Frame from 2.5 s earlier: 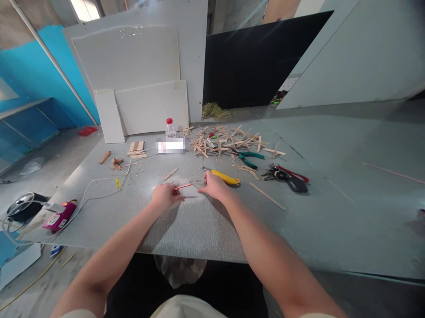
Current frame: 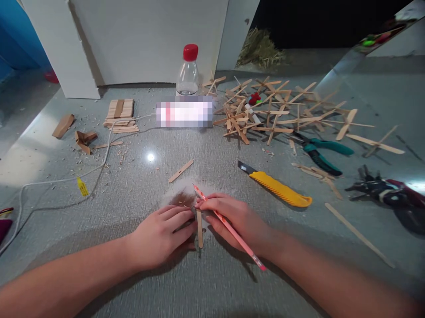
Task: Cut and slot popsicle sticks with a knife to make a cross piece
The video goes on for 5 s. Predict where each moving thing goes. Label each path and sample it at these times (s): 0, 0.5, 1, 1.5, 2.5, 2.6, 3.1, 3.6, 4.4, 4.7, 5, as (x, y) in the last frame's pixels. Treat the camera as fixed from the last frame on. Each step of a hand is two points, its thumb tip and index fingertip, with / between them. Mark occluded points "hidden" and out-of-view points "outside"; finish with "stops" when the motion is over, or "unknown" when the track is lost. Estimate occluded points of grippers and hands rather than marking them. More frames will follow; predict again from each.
pink pencil: (229, 228) (220, 223) (218, 227) (218, 225) (219, 223) (221, 224) (266, 222) (269, 236) stops
wooden popsicle stick: (200, 228) (200, 219) (198, 225) (199, 222) stops
left hand: (197, 244)/(199, 227) (189, 248)/(198, 217) (196, 249)/(197, 215) (195, 240)/(198, 218) (195, 233)/(198, 211) stops
right hand: (208, 217)/(197, 211) (201, 232)/(200, 211) (198, 239)/(197, 215) (199, 236)/(199, 213) (201, 232)/(202, 214) (205, 230)/(205, 216) (223, 212)/(219, 221) (211, 220)/(221, 227) stops

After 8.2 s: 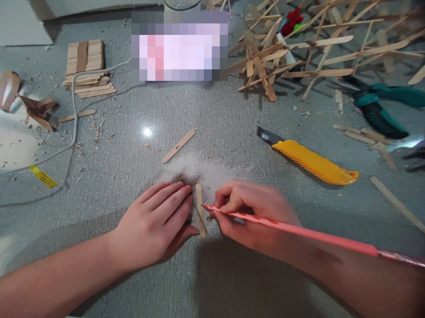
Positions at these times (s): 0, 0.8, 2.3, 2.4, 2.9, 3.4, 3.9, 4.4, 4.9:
pink pencil: (311, 234) (318, 234) (309, 210) (309, 210) (301, 206) (297, 205) (294, 209) (289, 217) (289, 217)
left hand: (196, 228)/(195, 200) (194, 232)/(198, 216) (198, 239)/(199, 219) (198, 239)/(199, 219) (197, 237)/(200, 219) (198, 235)/(199, 217) stops
right hand: (217, 208)/(232, 219) (216, 209)/(235, 218) (262, 204)/(222, 197) (261, 203)/(222, 197) (260, 198)/(223, 197) (259, 195)/(224, 199) (220, 207)/(227, 212) (220, 209)/(231, 217) (221, 208)/(233, 216)

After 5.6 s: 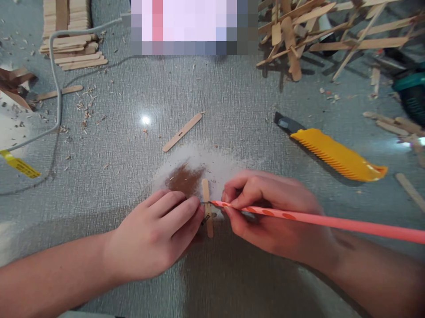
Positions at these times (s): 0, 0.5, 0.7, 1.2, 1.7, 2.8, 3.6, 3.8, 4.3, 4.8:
right hand: (228, 206)/(243, 216) (227, 204)/(243, 216) (227, 204)/(243, 216) (226, 204)/(241, 216) (228, 205)/(241, 216) (227, 205)/(241, 214) (226, 202)/(234, 210) (224, 202)/(226, 208) (225, 201)/(228, 212) (229, 208)/(239, 217)

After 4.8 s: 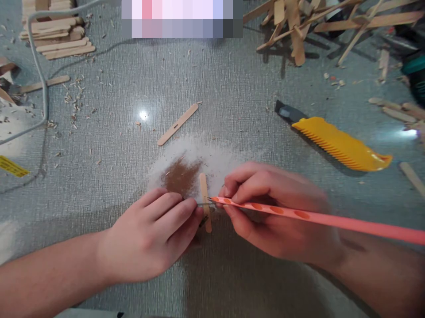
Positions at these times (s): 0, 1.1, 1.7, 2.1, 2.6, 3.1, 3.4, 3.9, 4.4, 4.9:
pink pencil: (317, 218) (314, 227) (313, 227) (314, 230) (315, 227) (312, 226) (311, 224) (310, 217) (314, 221) (335, 228)
small clear ruler: (203, 213) (203, 213) (203, 213) (204, 213) (203, 214) (203, 213) (203, 213) (203, 213) (195, 195) (204, 196)
left hand: (197, 230)/(201, 214) (199, 231)/(201, 213) (199, 232)/(201, 212) (199, 231)/(200, 212) (200, 232)/(200, 213) (200, 233)/(200, 214) (199, 232)/(199, 214) (199, 230)/(200, 214) (191, 220)/(200, 214) (186, 221)/(202, 209)
right hand: (226, 202)/(236, 212) (225, 207)/(240, 220) (224, 207)/(240, 219) (226, 208)/(241, 220) (224, 205)/(239, 218) (225, 205)/(241, 218) (225, 206)/(242, 218) (225, 203)/(244, 215) (258, 211)/(223, 201) (273, 214)/(228, 213)

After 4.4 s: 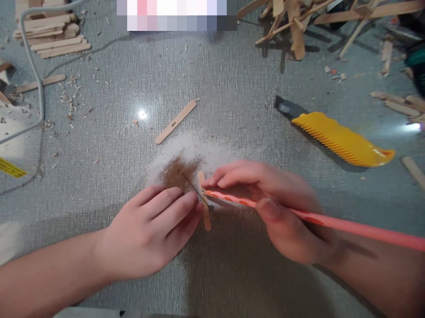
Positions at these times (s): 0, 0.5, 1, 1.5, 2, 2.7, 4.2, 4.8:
pink pencil: (313, 218) (334, 225) (341, 219) (340, 218) (338, 216) (335, 218) (334, 221) (332, 220)
small clear ruler: (193, 193) (202, 194) stops
left hand: (190, 219)/(199, 212) (184, 219)/(201, 207) (184, 215)/(201, 207) (182, 215)/(202, 206) (185, 215)/(200, 206) (185, 212)/(201, 203) stops
right hand: (256, 209)/(221, 199) (271, 211)/(226, 211) (266, 205)/(228, 207) (271, 207)/(232, 210) (268, 201)/(238, 210) (261, 203)/(232, 211) (232, 203)/(235, 214) (228, 206)/(234, 212)

